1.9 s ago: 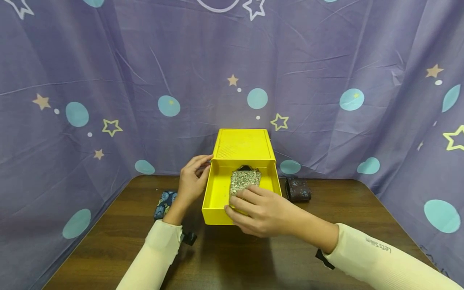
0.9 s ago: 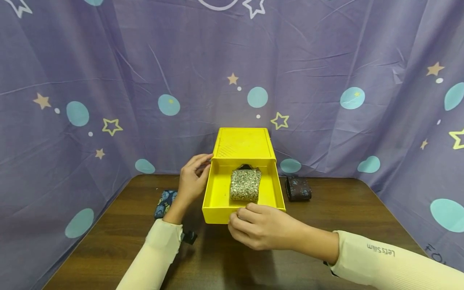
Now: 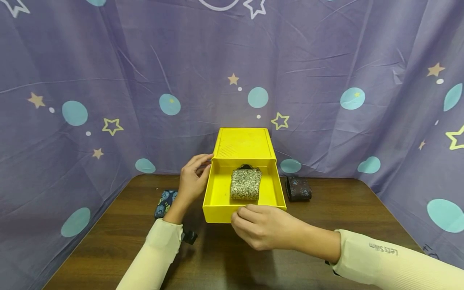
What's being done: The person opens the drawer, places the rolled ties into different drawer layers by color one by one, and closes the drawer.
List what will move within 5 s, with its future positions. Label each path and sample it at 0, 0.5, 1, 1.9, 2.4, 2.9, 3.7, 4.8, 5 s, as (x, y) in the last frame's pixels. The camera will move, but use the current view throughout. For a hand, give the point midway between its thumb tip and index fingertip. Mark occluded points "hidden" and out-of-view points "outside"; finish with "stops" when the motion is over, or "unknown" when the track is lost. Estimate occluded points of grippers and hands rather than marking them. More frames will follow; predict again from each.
yellow plastic drawer: (244, 193) (244, 191) (245, 190) (245, 187) (246, 185) (245, 183) stops
rolled green-gold patterned tie: (245, 184) (245, 183) (245, 182) (246, 178) (246, 175) (245, 173) stops
right hand: (232, 223) (231, 218) (231, 215) (233, 208) (233, 202) (232, 199) (231, 194) stops

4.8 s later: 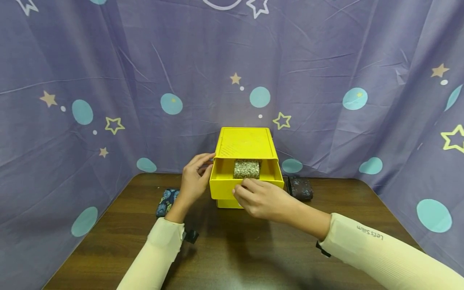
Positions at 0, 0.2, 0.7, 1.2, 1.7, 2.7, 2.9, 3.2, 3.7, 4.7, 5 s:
yellow plastic drawer: (246, 180) (246, 180) (247, 178) (246, 177) (247, 177) (246, 175) (247, 176) (246, 175) (246, 173) stops
rolled green-gold patterned tie: (246, 170) (246, 170) (247, 169) (246, 168) (247, 167) (246, 165) (247, 165) (246, 164) (246, 163) (246, 160) hidden
right hand: (232, 191) (232, 191) (233, 189) (233, 187) (233, 185) (233, 182) (233, 181) (233, 180) (232, 177) (232, 174) (232, 173)

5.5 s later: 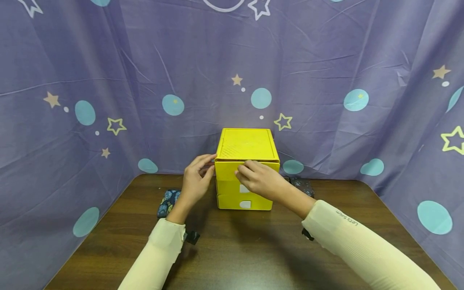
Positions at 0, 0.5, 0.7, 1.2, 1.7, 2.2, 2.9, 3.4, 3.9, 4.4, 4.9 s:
right hand: (233, 172) (234, 170) (234, 170) (234, 169) (234, 174) (232, 183) (232, 192) (233, 189) stops

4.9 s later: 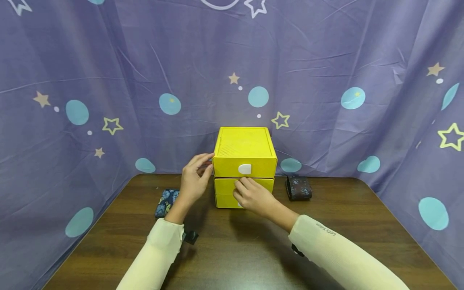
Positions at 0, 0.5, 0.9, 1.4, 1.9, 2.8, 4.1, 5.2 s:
yellow plastic drawer: (244, 187) (245, 188) (245, 188) (245, 189) (245, 190) (245, 193) (245, 196) (245, 199)
right hand: (233, 190) (233, 191) (233, 191) (233, 193) (233, 194) (232, 198) (232, 205) (234, 210)

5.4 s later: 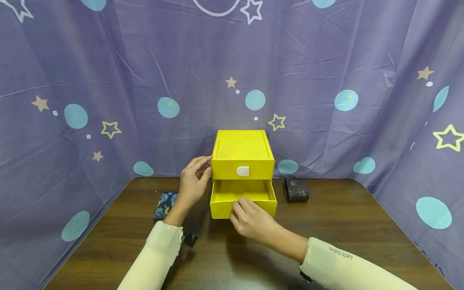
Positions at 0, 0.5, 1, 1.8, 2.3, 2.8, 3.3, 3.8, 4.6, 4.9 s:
yellow plastic drawer: (243, 200) (244, 202) (244, 203) (244, 204) (244, 207) (244, 209) (243, 211) stops
right hand: (231, 211) (231, 214) (231, 217) (230, 221) (230, 224) (230, 230) (231, 234) (231, 238) (230, 243) (226, 246)

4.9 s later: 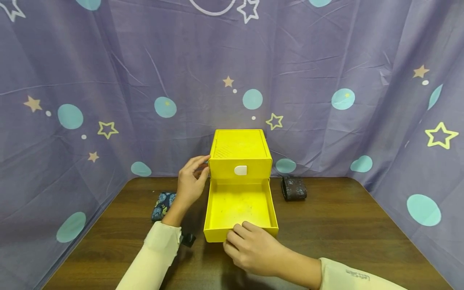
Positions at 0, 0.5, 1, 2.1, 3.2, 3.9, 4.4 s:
right hand: (224, 246) (228, 233) (245, 211) (283, 184) (284, 191) (279, 189) (280, 190)

